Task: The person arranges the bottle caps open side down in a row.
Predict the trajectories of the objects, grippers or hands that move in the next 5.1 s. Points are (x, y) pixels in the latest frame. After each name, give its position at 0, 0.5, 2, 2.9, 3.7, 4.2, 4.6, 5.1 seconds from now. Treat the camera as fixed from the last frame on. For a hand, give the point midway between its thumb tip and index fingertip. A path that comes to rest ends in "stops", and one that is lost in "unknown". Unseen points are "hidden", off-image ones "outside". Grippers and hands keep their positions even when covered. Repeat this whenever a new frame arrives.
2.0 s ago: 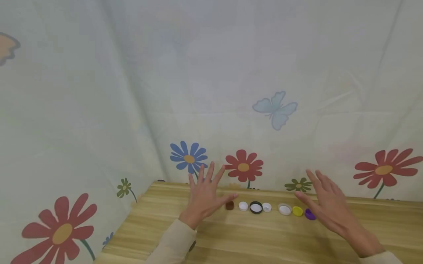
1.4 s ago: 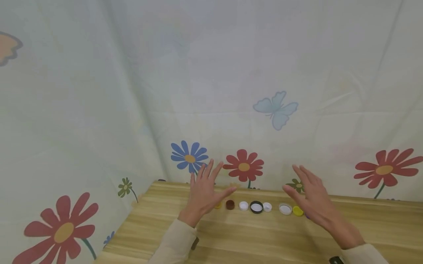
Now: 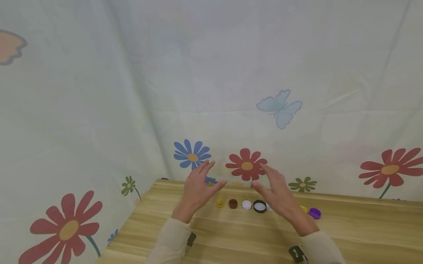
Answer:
left hand: (216, 170) (214, 173) (210, 178) (209, 188) (212, 198) (214, 202) (214, 202) (215, 195)
right hand: (251, 172) (239, 172) (220, 180) (219, 193) (218, 197) (218, 199) (217, 199) (218, 194)

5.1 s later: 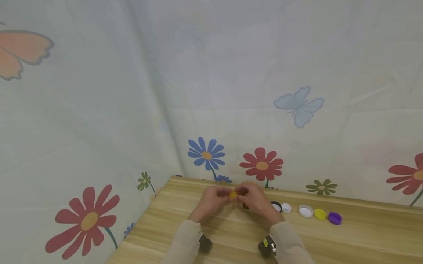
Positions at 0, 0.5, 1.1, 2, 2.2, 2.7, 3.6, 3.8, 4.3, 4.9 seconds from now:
small orange-yellow bottle cap: (233, 196) (232, 194) (234, 196) (232, 200) (232, 202) (231, 208) (229, 213) stops
left hand: (228, 194) (228, 193) (228, 194) (227, 199) (227, 201) (225, 207) (225, 213) (225, 213) (225, 214) (228, 204)
right hand: (231, 193) (230, 193) (231, 196) (230, 199) (230, 201) (227, 208) (228, 213) (228, 213) (228, 214) (232, 206)

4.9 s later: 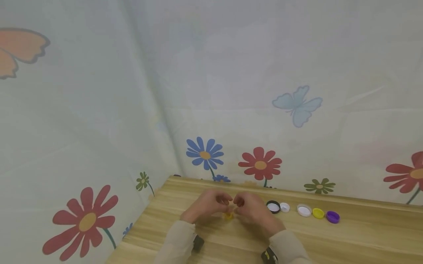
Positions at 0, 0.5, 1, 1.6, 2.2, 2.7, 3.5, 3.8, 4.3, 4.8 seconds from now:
left hand: (227, 203) (232, 198) (238, 198) (240, 200) (240, 200) (239, 196) stops
right hand: (231, 205) (240, 197) (243, 199) (243, 200) (242, 201) (242, 197) (245, 196) stops

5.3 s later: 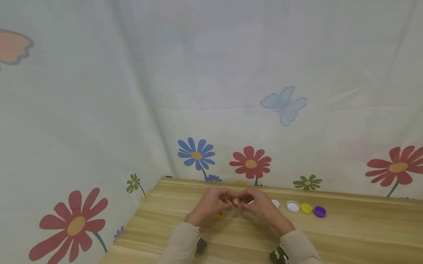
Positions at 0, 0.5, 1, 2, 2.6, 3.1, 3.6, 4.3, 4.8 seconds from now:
brown bottle cap: (236, 202) (234, 207) (234, 211) (232, 214) stops
left hand: (231, 200) (228, 205) (228, 210) (227, 213) (233, 203) (239, 199) (244, 198) stops
right hand: (233, 199) (232, 206) (231, 210) (231, 213) (234, 204) (249, 197) (251, 197) (249, 200) (246, 201)

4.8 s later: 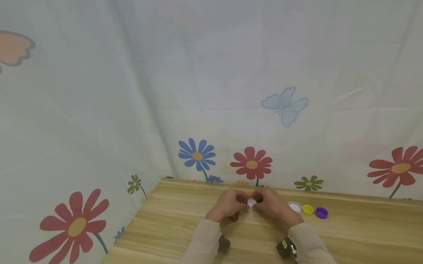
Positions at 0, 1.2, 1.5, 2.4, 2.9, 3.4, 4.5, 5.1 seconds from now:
white bottle cap with red logo: (252, 202) (252, 200) (253, 200) (254, 200) (254, 201) (253, 201) (250, 214) (250, 217)
left hand: (244, 201) (246, 199) (246, 199) (248, 197) (248, 199) (248, 201) (246, 213) (246, 215)
right hand: (247, 201) (249, 197) (250, 199) (252, 197) (251, 197) (250, 201) (247, 214) (248, 216)

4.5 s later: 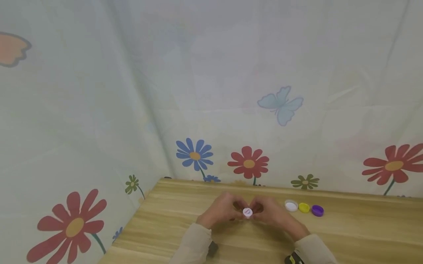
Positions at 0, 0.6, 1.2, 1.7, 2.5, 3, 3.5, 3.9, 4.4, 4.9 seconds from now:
left hand: (243, 212) (243, 214) (243, 215) (243, 207) (254, 201) (254, 201) (254, 202) (253, 200) (253, 197) (255, 196)
right hand: (245, 213) (245, 214) (245, 215) (251, 205) (263, 199) (262, 199) (257, 202) (257, 199) (259, 199) (261, 198)

